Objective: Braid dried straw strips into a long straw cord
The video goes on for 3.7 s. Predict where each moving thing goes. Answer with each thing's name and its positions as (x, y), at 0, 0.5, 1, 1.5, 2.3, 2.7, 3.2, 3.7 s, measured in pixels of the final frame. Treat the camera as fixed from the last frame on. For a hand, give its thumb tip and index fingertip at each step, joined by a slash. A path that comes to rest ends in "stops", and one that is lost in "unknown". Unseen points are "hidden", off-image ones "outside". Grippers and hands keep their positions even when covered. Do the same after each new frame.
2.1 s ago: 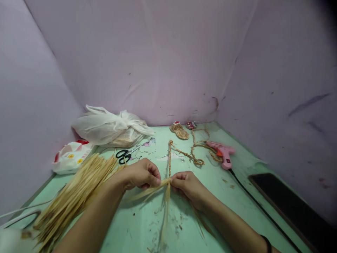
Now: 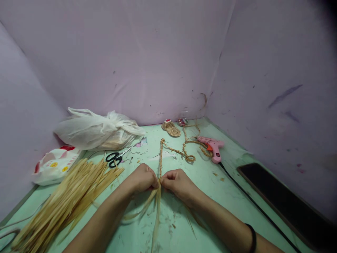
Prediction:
left hand: (157, 186)/(156, 188) (164, 183)/(156, 185) (168, 178)/(162, 179) (126, 195)/(125, 195) (163, 184)/(159, 186) (161, 186)/(159, 185) (164, 188)/(163, 188) (164, 189)/(166, 189)
right hand: (165, 186)/(163, 189) (163, 181)/(163, 183) (164, 178)/(165, 180) (164, 178)/(166, 183) (160, 178)/(165, 186) (161, 180)/(167, 185) (170, 184)/(169, 189) (171, 199)/(167, 200)

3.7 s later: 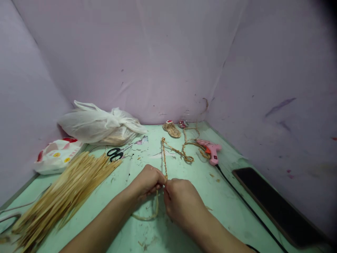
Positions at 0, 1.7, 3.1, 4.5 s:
right hand: (170, 194)/(165, 195) (164, 181)/(164, 182) (173, 210)/(165, 204) (165, 186)/(170, 192)

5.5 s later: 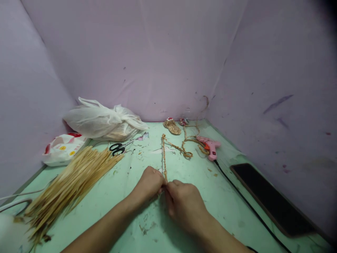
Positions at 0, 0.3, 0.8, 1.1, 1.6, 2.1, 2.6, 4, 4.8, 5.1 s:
left hand: (163, 185)/(162, 188) (164, 186)/(162, 187) (162, 186)/(160, 193) (167, 198)/(166, 202) (168, 180)/(168, 185) (162, 188)/(160, 190) (163, 188)/(163, 189) (146, 183)/(146, 186) (92, 167)/(93, 166) (96, 159)/(98, 158)
right hand: (168, 194)/(165, 196) (165, 186)/(166, 193) (165, 182)/(169, 185) (165, 181)/(167, 184) (163, 181)/(167, 183) (171, 186)/(170, 192) (166, 195)/(165, 204) (164, 185)/(167, 189) (161, 183)/(167, 189) (161, 183)/(166, 189)

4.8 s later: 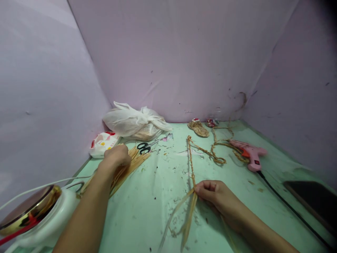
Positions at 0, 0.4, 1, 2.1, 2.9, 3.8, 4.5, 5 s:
dried straw strip: hidden hidden hidden (179, 221) (201, 230) (237, 241) hidden hidden
left hand: (125, 162)/(125, 160) (128, 155)/(129, 154) unknown
right hand: (192, 188)/(198, 195) (192, 187)/(197, 195) (192, 188)/(198, 195) (196, 188)/(198, 193) (197, 191)/(198, 195) (198, 192)/(201, 197) (199, 193)/(198, 194) (200, 201)/(199, 208)

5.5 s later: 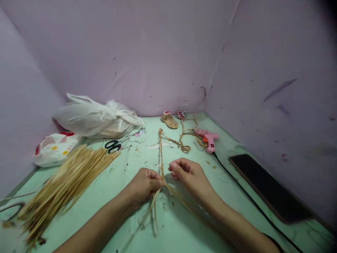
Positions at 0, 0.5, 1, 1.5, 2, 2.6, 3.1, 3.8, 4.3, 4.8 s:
left hand: (164, 186)/(161, 188) (161, 187)/(159, 189) (158, 187)/(159, 190) (157, 187)/(158, 192) (164, 204)/(166, 205) (156, 189)/(154, 193) (158, 189)/(156, 191) (159, 191)/(158, 194) (159, 198)/(158, 204) (162, 181)/(161, 185)
right hand: (167, 169)/(168, 176) (162, 181)/(163, 187) (159, 185)/(160, 192) (161, 183)/(162, 190) (159, 181)/(163, 188) (162, 186)/(161, 190) (159, 199)/(158, 211) (160, 185)/(165, 192) (158, 185)/(161, 190) (156, 184)/(161, 190)

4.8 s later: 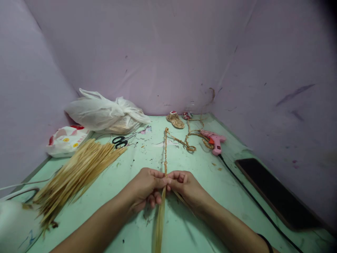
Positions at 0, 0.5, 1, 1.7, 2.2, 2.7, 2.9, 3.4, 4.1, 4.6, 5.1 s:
braided straw cord: (166, 155) (167, 156) (166, 157) (164, 144) (165, 144) (164, 152) (163, 157) (167, 155) stops
dried straw strip: hidden hidden hidden hidden (99, 174) (162, 176) (197, 188) (200, 210) (202, 204) (197, 212) (184, 221)
left hand: (169, 177)/(168, 182) (164, 187)/(160, 193) (165, 190)/(167, 195) (171, 184)/(175, 181) (171, 185)/(177, 180) unknown
right hand: (163, 180)/(167, 186) (173, 186)/(171, 192) (190, 183)/(192, 189) (108, 151)/(108, 152) (108, 148)/(108, 150) (150, 149)/(155, 149) (184, 165)/(186, 166) (178, 183)/(172, 184) (171, 184)/(170, 183) (172, 185)/(172, 185) (173, 187)/(172, 189)

